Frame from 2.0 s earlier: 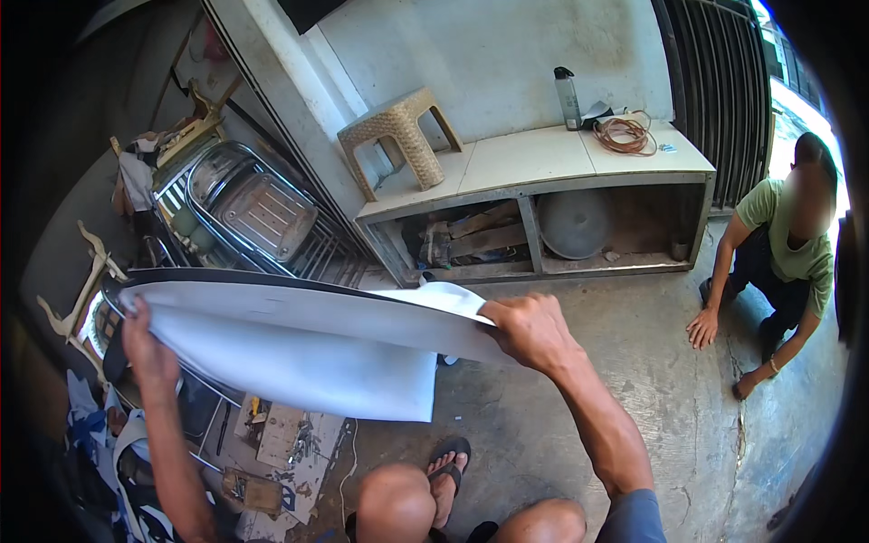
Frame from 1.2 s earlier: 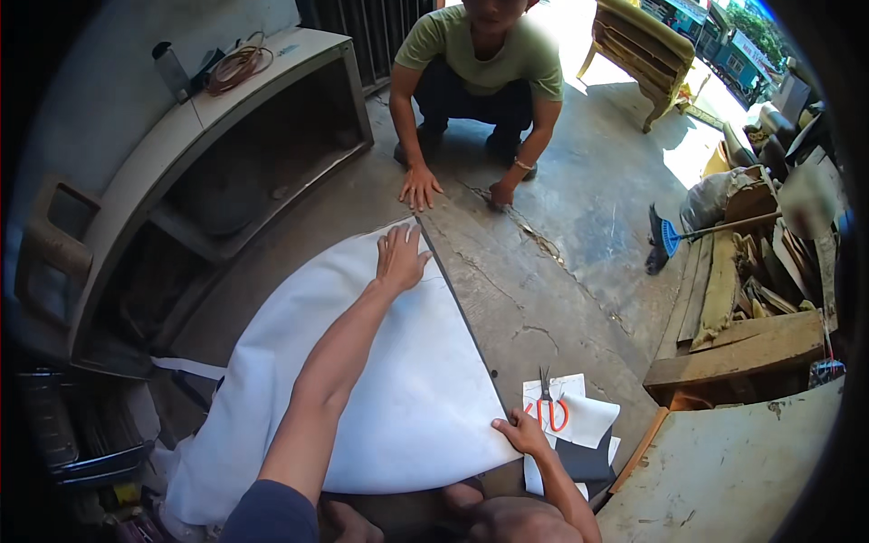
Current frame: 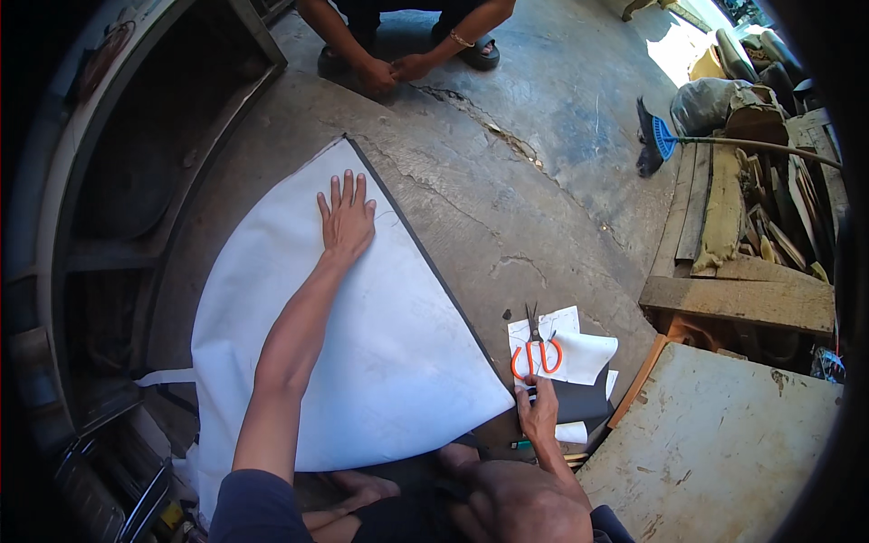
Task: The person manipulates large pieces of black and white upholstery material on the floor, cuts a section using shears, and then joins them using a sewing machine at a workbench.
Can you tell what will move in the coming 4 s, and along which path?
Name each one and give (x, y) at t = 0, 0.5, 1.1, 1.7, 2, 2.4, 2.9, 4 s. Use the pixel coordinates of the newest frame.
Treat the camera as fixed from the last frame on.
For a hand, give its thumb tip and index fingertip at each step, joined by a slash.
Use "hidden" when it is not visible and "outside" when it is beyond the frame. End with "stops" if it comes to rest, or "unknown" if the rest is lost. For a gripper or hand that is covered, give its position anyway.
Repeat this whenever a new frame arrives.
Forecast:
large black-and-white upholstery sheet: (346, 339) (334, 333) (350, 331) (350, 348) (349, 361) (360, 317) (367, 325) hidden
left hand: (375, 208)/(364, 179) (491, 404)/(494, 381) (235, 330)/(233, 320) (281, 403)/(276, 401) (277, 419)/(267, 415) (270, 409)/(255, 396) (226, 398)/(224, 386) unknown
right hand: (519, 389)/(529, 380) (518, 357)/(538, 339) (569, 314)/(573, 307) (394, 175)/(411, 132) (401, 171)/(427, 130) (433, 206)/(458, 179) (440, 271)/(458, 252) unknown

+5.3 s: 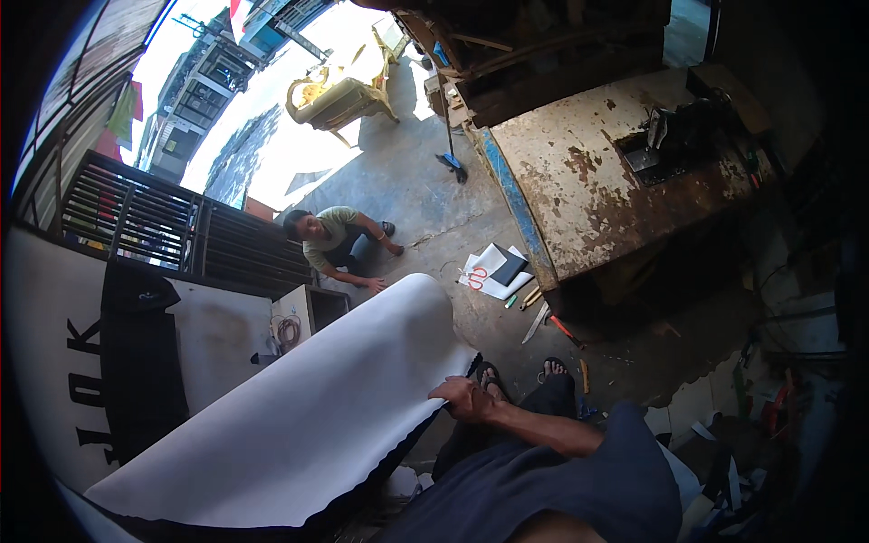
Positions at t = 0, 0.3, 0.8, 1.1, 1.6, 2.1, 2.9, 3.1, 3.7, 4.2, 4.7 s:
large black-and-white upholstery sheet: (312, 421) (361, 424) (483, 408) (396, 378) (389, 295) (464, 343) (501, 359) (517, 351) (522, 358) (510, 360) (497, 357)
small black upholstery piece with white backing: (505, 267) (505, 267) (505, 267) (505, 267) (505, 267) (505, 267) (505, 267) (505, 267) (503, 261) (513, 287) (514, 227)
left hand: (240, 437)/(222, 401) (124, 449)/(109, 432) (371, 427)/(377, 418) (316, 418)/(320, 406) (410, 399)/(403, 361) (414, 345)/(427, 353) (484, 403)/(489, 405) (526, 399)/(530, 403) (597, 368)/(591, 374) (593, 365)/(587, 375) (462, 403)/(476, 409)
right hand: (445, 401)/(431, 392) (442, 334)/(454, 324) (438, 405)/(430, 384) (458, 336)/(455, 327) (371, 372)/(370, 367) (610, 303)/(616, 290) (663, 321)/(670, 293) (687, 323)/(683, 322) (517, 263)/(517, 262) (503, 282)/(499, 284) (587, 183)/(575, 196)

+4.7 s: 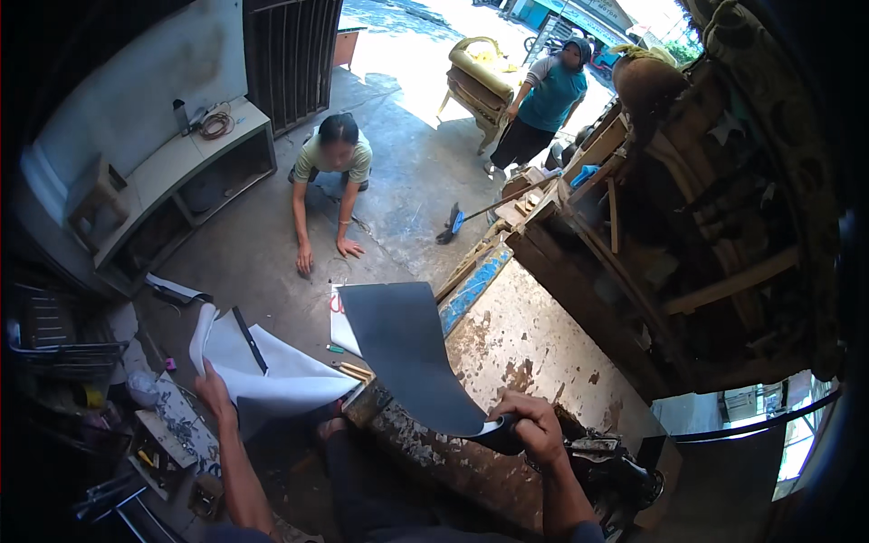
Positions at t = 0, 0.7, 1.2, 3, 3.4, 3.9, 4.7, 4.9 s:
large black-and-white upholstery sheet: (265, 373) (450, 335) (464, 352) (642, 429) (530, 406) (512, 393) (497, 400) (508, 408)
small black upholstery piece with white backing: (407, 353) (524, 522) (485, 484) (488, 508) (470, 512) (467, 515) (510, 532) (507, 542)
left hand: (200, 360)/(204, 376) (453, 444)/(454, 410) (451, 435)/(456, 409) (621, 460)/(634, 445) (518, 454)/(517, 431) (511, 470)/(535, 450) (484, 493)/(495, 484) (494, 487)/(500, 481)
right hand: (507, 429)/(484, 418) (549, 520)/(546, 511) (502, 427)/(506, 418) (523, 472)/(531, 468) (501, 487)/(504, 481) (487, 502)/(494, 495) (541, 518)/(548, 507) (523, 525)/(534, 508)

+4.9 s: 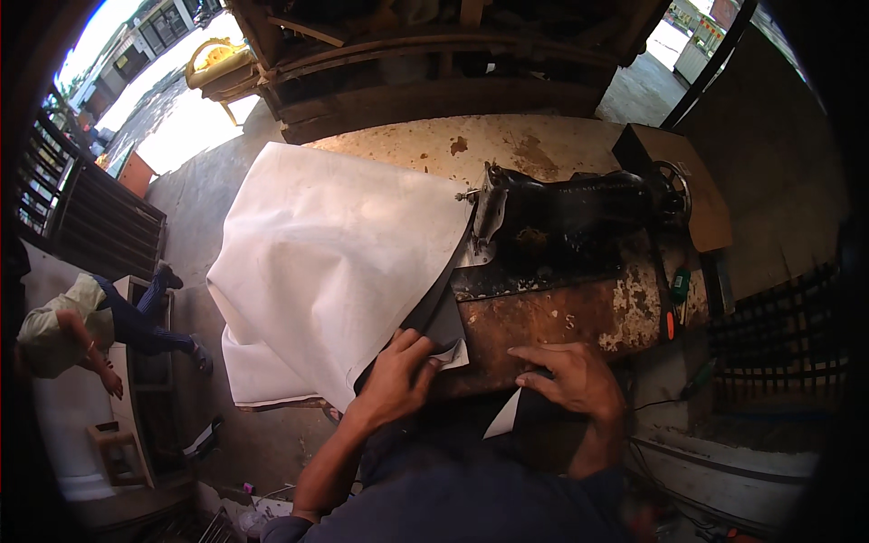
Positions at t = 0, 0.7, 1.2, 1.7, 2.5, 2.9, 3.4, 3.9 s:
large black-and-white upholstery sheet: (339, 271) (304, 267) (299, 259) (324, 294) (323, 296) (333, 282) (297, 270) (305, 259)
small black upholstery piece with white backing: (530, 414) (405, 371) (407, 363) (475, 406) (450, 446) (441, 450) (420, 414) (412, 398)
left hand: (431, 363)/(433, 351) (376, 365)/(368, 342) (365, 359)/(360, 342) (413, 413)/(412, 399) (412, 422)/(404, 388) (445, 239)/(407, 197) outside (325, 398)/(350, 358)
right hand: (524, 379)/(519, 346) (386, 345)/(377, 331) (389, 341)/(376, 327) (455, 380)/(459, 372) (434, 416)/(437, 412) (428, 425)/(436, 421) (415, 373)/(420, 372) (412, 363)/(419, 365)

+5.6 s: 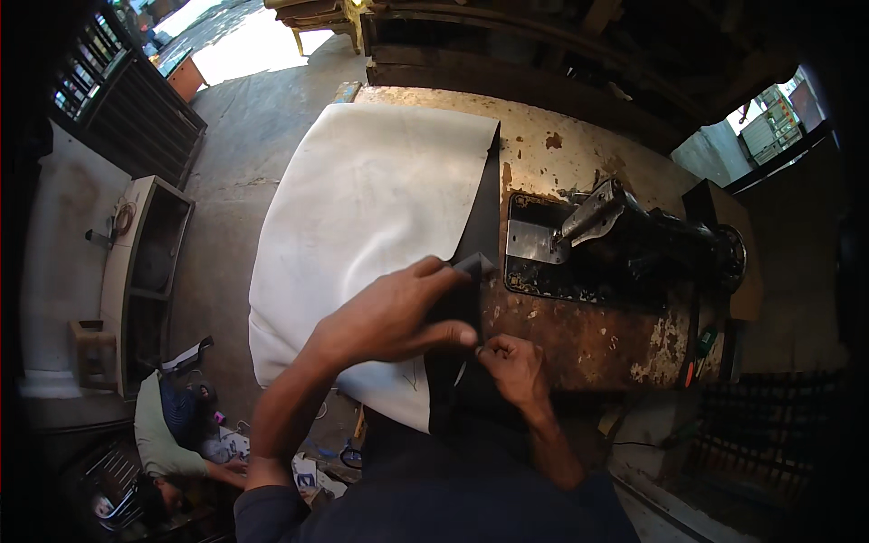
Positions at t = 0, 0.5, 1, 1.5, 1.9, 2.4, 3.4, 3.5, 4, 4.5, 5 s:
large black-and-white upholstery sheet: (373, 238) (393, 236) (453, 151) (430, 180) (426, 183) (430, 182) (433, 181) (433, 182) (428, 182) (439, 177) (450, 173)
small black upholstery piece with white backing: (475, 390) (457, 409) (494, 387) (478, 369) (507, 374) (516, 378) (630, 336) stops
left hand: (472, 341)/(461, 280) (393, 101)/(382, 96) outside (452, 332)/(464, 315) (469, 339)/(493, 319) (467, 337)/(491, 315) (475, 310)/(477, 294) (468, 323)/(481, 304) (470, 326)/(497, 301) (528, 298)/(545, 274) (537, 310)/(538, 280)
right hand: (479, 347)/(485, 349) (468, 373)/(475, 378) (504, 332)/(508, 340) (497, 313)/(500, 322) (522, 319)/(517, 307) (522, 332)/(517, 315) (510, 327)/(514, 299) (505, 330)/(506, 304) (518, 331)/(513, 307) (582, 275)/(579, 262) (559, 273)/(556, 266)

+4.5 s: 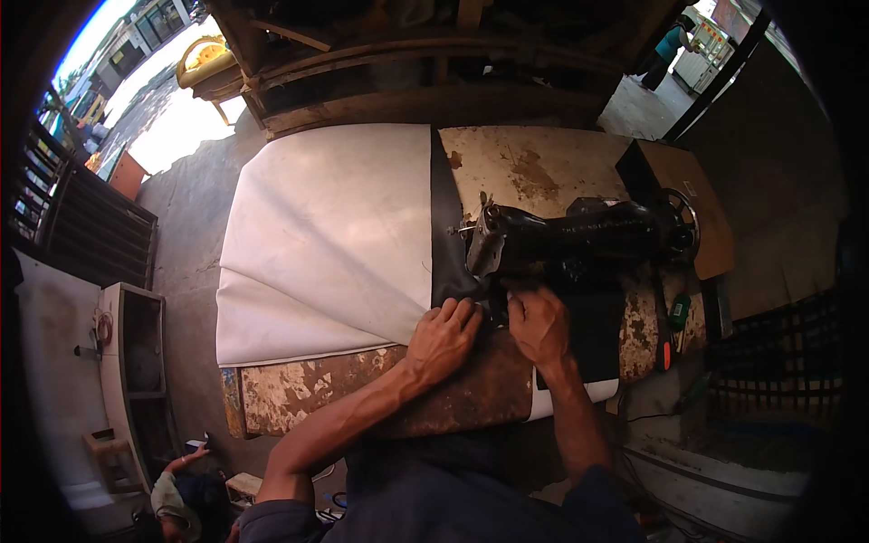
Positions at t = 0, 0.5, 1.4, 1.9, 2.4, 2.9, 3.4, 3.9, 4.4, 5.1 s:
left hand: (465, 333)/(476, 305) (471, 348)/(465, 316) (463, 315)/(455, 312) (465, 356)/(469, 322) (458, 338)/(465, 304) (447, 342)/(460, 309) (459, 333)/(464, 291) stops
right hand: (512, 297)/(506, 283) (486, 303)/(482, 295) (487, 325)/(482, 309) (491, 340)/(480, 322) (481, 291)/(482, 285) (485, 305)/(480, 295) (483, 307)/(477, 295) (485, 326)/(479, 310) (690, 192)/(686, 203) (528, 277)/(518, 285)

